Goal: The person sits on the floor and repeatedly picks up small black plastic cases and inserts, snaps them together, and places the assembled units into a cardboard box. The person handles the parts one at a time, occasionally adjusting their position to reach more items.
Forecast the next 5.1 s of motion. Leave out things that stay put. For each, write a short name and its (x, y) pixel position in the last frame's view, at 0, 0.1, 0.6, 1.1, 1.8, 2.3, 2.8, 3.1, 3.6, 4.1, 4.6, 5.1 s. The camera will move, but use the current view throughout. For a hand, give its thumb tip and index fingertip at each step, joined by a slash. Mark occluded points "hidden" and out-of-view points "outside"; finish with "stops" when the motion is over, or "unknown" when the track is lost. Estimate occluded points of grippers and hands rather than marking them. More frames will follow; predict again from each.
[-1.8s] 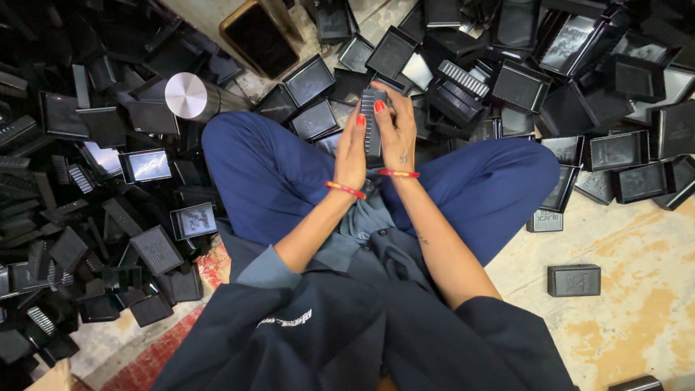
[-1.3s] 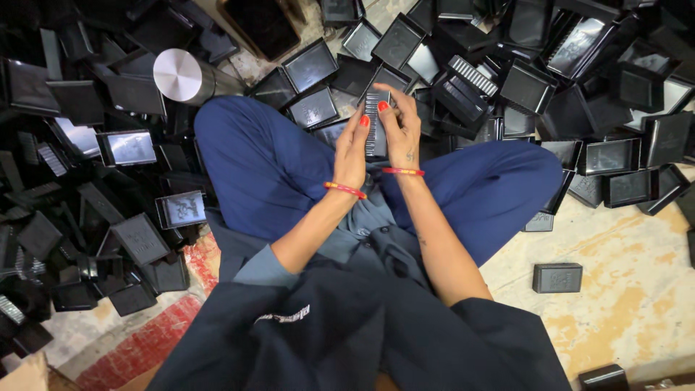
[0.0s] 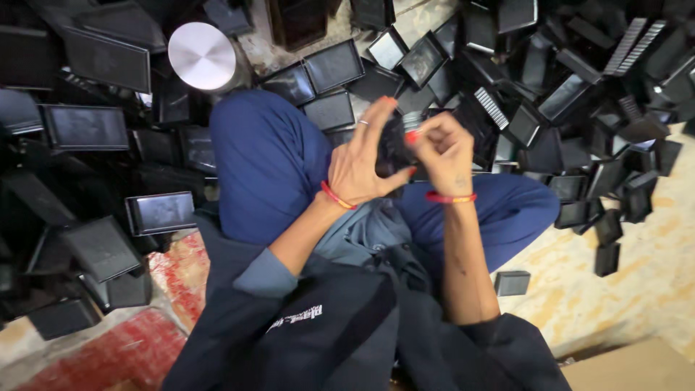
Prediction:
black ribbed case base: (388, 147) (392, 144) (350, 173) (357, 192) (361, 192) (367, 192) (365, 164) (352, 169) (358, 164) (346, 170) (359, 173) (375, 170)
black case lid: (397, 143) (399, 140) (356, 173) (363, 194) (367, 194) (371, 195) (371, 164) (358, 167) (364, 165) (352, 171) (364, 173) (379, 167)
black ribbed case base: hidden hidden (368, 121) (390, 156) (393, 152) (396, 158) (380, 167) (366, 166) (371, 155) (362, 172) (374, 175) (385, 159)
black case lid: hidden hidden (412, 71) (461, 135) (434, 151) (403, 158) (386, 168) (372, 164) (375, 155) (367, 173) (380, 176) (389, 155)
black ribbed case base: hidden hidden hidden hidden hidden hidden hidden hidden (379, 68) (362, 130) (383, 137) (406, 142)
black case lid: hidden hidden hidden hidden hidden hidden hidden hidden hidden outside (401, 104) (423, 118)
left hand: (403, 166)/(380, 114) (408, 165)/(382, 110) (358, 119)/(376, 107) (384, 151)/(406, 138) (392, 151)/(408, 140) (394, 149)/(404, 144) (360, 119)/(381, 132) (336, 119)/(357, 134) (358, 122)/(332, 87) (333, 115)/(363, 109) (360, 117)/(371, 126) (392, 125)/(400, 114)
right hand: (418, 129)/(422, 130) (415, 137)/(415, 134) (395, 107)/(427, 48) (428, 142)/(478, 125) (435, 153)/(445, 112) (407, 152)/(409, 124) (370, 193)/(390, 156) (370, 197)/(377, 153) (373, 92)/(387, 83) outside (413, 127)/(423, 114) (426, 123)/(434, 95)

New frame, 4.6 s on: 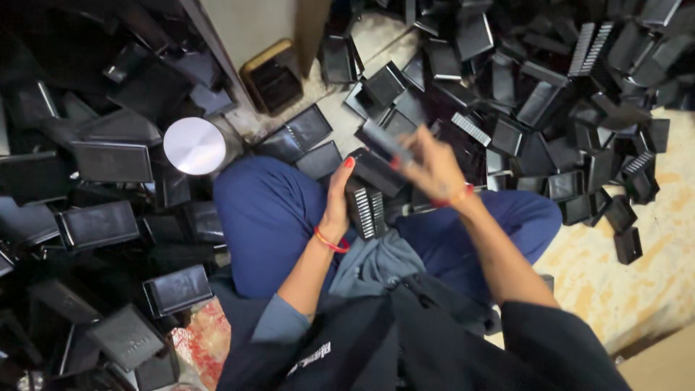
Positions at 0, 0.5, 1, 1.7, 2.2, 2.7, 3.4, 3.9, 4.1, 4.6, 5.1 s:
black ribbed case base: (361, 213) (376, 207) (366, 204) (356, 220) (360, 216) (406, 190) (356, 248) hidden hidden hidden hidden
black case lid: (366, 212) (379, 202) (366, 200) (358, 216) (364, 216) (408, 187) (354, 245) hidden hidden hidden hidden
black ribbed case base: (376, 212) (383, 194) (370, 188) (363, 203) (373, 209) (412, 182) (351, 238) hidden hidden hidden hidden
black case lid: (381, 212) (386, 190) (371, 183) (366, 199) (378, 206) (415, 179) (351, 234) hidden hidden hidden hidden
black ribbed case base: (377, 174) (399, 175) (398, 175) (392, 192) (387, 170) (417, 170) (356, 229) hidden hidden hidden hidden
black case lid: (387, 143) (411, 150) (428, 155) (400, 185) (392, 165) (420, 166) (358, 224) hidden hidden hidden hidden
black ribbed case base: hidden hidden hidden hidden hidden hidden hidden hidden hidden (346, 178) (349, 162)
left hand: (351, 161)/(364, 166) (382, 162)/(389, 149) (385, 163)/(377, 152) (378, 176)/(373, 159) (353, 167)/(367, 156) (422, 185)/(384, 131) (382, 254)/(313, 218) outside outside (347, 188)/(343, 161) (354, 178)/(344, 173)
right hand: (402, 162)/(410, 148) (415, 154)/(417, 127) (445, 138)/(419, 117) (397, 176)/(382, 152) (381, 168)/(385, 154) (379, 210)/(374, 167) (375, 204)/(363, 154) (382, 193)/(368, 159) (394, 213)/(381, 177) (381, 191)/(381, 162) (365, 165)/(361, 157)

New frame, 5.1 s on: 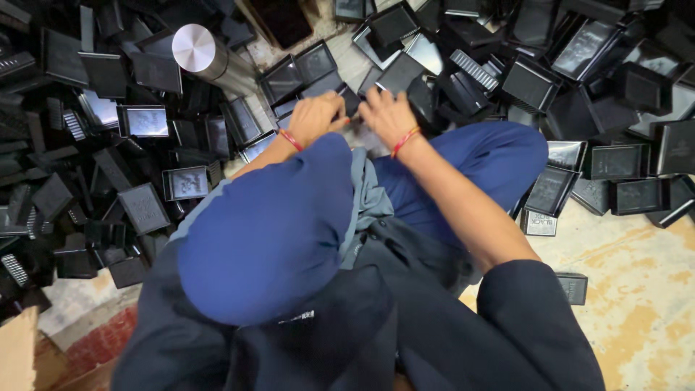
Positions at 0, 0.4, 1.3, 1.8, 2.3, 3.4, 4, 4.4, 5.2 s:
black ribbed case base: (345, 101) (368, 57) (376, 69) (367, 81) (372, 88) (386, 113) (329, 122) (304, 113) (332, 125)
black case lid: hidden hidden hidden (378, 80) (414, 89) (391, 108) (334, 122) (310, 112) (336, 125)
black ribbed case base: hidden hidden hidden hidden hidden hidden (379, 49) (311, 65) (349, 91)
black case lid: hidden hidden hidden hidden hidden hidden (378, 94) (376, 104) (366, 78)
left hand: (348, 118)/(340, 112) (344, 45)/(354, 50) (361, 40)/(392, 49) (362, 57)/(380, 65) (360, 64)/(390, 73) (390, 120)/(385, 101) (332, 71)/(338, 67) (300, 59)/(318, 57) (343, 78)/(357, 87)
right hand: (367, 110)/(365, 103) (407, 39)/(423, 6) (534, 29)/(566, 12) (385, 88)/(384, 57) (430, 59)/(408, 50) (404, 56)/(413, 82) (375, 62)/(389, 47) (378, 97)/(371, 75) (373, 52)/(360, 43)

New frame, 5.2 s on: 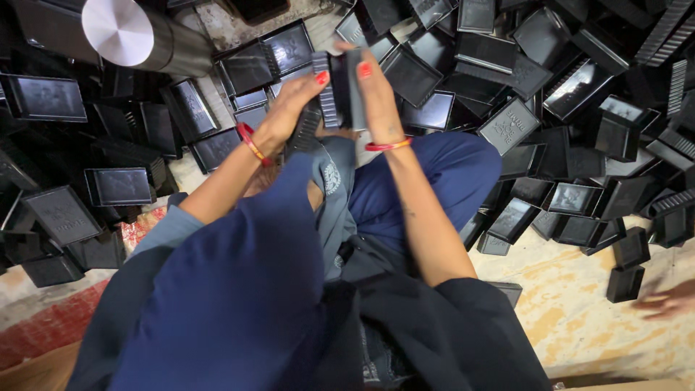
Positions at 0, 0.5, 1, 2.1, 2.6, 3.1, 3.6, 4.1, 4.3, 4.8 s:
black ribbed case base: (303, 128) (294, 111) (285, 118) (245, 115) (287, 141) (285, 135) (297, 134) (298, 136) (305, 140) (298, 140)
black case lid: (308, 129) (300, 111) (291, 116) (252, 113) (292, 140) (290, 134) (302, 135) (303, 137) (311, 141) (302, 141)
black ribbed case base: (326, 90) (326, 98) (297, 113) (261, 112) (298, 133) (296, 129) (306, 128) (307, 130) (315, 135) (307, 135)
black case lid: (350, 89) (331, 93) (302, 112) (266, 112) (303, 131) (300, 127) (311, 126) (311, 127) (319, 132) (310, 133)
black ribbed case base: hidden hidden hidden (303, 70) (301, 93) (285, 79) (304, 73) (307, 84) (321, 85) (315, 101)
black case lid: hidden hidden hidden hidden hidden hidden hidden outside (395, 32) (346, 92)
left hand: (321, 77)/(336, 84) (285, 52)/(306, 53) (269, 76)/(285, 81) (227, 59)/(241, 54) (310, 108)/(301, 87) (285, 81)/(292, 89) (302, 82)/(306, 85) (304, 87)/(306, 90) (316, 89)/(311, 74) (313, 95)/(330, 96)
right hand: (362, 64)/(345, 40) (320, 89)/(329, 67) (277, 148)/(309, 96) (311, 63)/(305, 31) (306, 85)/(298, 50) outside (392, 21)/outside (452, 5)/outside (420, 27)/outside (339, 118)/(357, 65)

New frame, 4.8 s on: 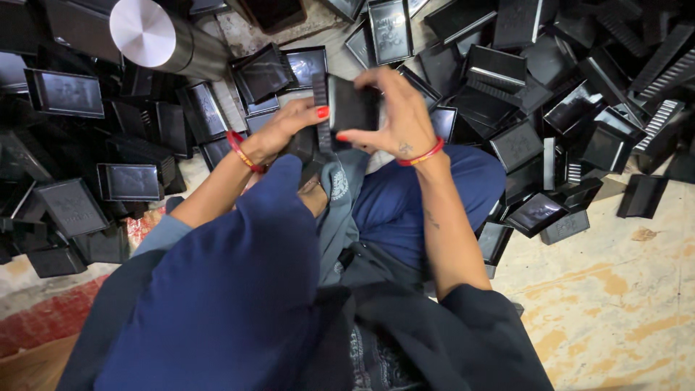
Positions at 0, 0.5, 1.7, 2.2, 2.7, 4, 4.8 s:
black ribbed case base: (304, 150) (318, 152) (301, 104) hidden hidden hidden hidden
black case lid: (308, 151) (323, 153) (304, 97) hidden hidden hidden hidden
black ribbed case base: (313, 146) (326, 147) (308, 89) hidden hidden hidden hidden
black case lid: (316, 143) (330, 145) (311, 83) hidden hidden hidden hidden
black ribbed case base: (323, 113) (341, 109) (312, 76) hidden hidden hidden hidden
black case lid: (353, 106) (352, 108) (316, 69) hidden hidden hidden hidden
black case lid: hidden hidden hidden hidden hidden (444, 49) (354, 96)
left hand: (321, 108)/(337, 109) (339, 111)/(342, 103) (330, 116)/(312, 74) (175, 184)/(66, 143) unknown
right hand: (345, 131)/(365, 81) (346, 95)/(342, 68) (301, 137)/(336, 85) (374, 146)/(366, 116) (353, 115)/(343, 95) (425, 33)/(449, 33) (343, 98)/(376, 48)

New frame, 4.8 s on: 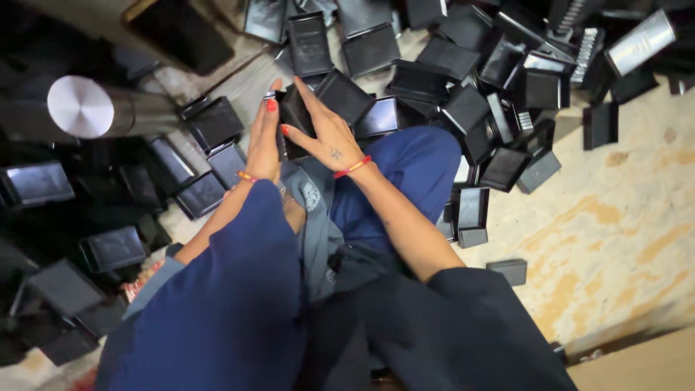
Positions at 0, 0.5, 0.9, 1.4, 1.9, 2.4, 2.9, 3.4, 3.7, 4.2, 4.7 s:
black ribbed case base: (278, 122) (273, 126) (265, 129) (294, 126) (275, 156) (277, 161) (271, 162) (286, 161) (297, 156) (280, 142) (274, 134)
black case lid: (295, 119) (281, 125) (274, 129) (300, 123) (281, 157) (283, 161) (277, 162) (292, 161) (302, 156) (285, 140) (278, 128)
black ribbed case base: hidden hidden hidden hidden (364, 71) (271, 115) (281, 113) (294, 115) (307, 117) (296, 138) (285, 125)
black case lid: hidden hidden hidden hidden hidden hidden (375, 70) (355, 71) (317, 113) (302, 134) (290, 121)
left hand: (267, 102)/(276, 83) (263, 109)/(264, 87) (256, 115)/(262, 93) (284, 141)/(279, 105) (280, 109)/(289, 105) (279, 108)/(295, 115) (275, 111)/(295, 109) (300, 119)/(304, 123) (312, 119)/(315, 117) (248, 94)/(275, 95) (281, 119)/(278, 104)
right hand: (286, 125)/(303, 71) (277, 129)/(277, 91) (268, 122)/(270, 91) (293, 99)/(312, 98) (370, 64)/(377, 55) (300, 116)/(286, 102) (369, 95)/(366, 41) (355, 57)/(346, 35) (306, 105)/(294, 75) (293, 127)/(293, 89) (282, 163)/(293, 100)

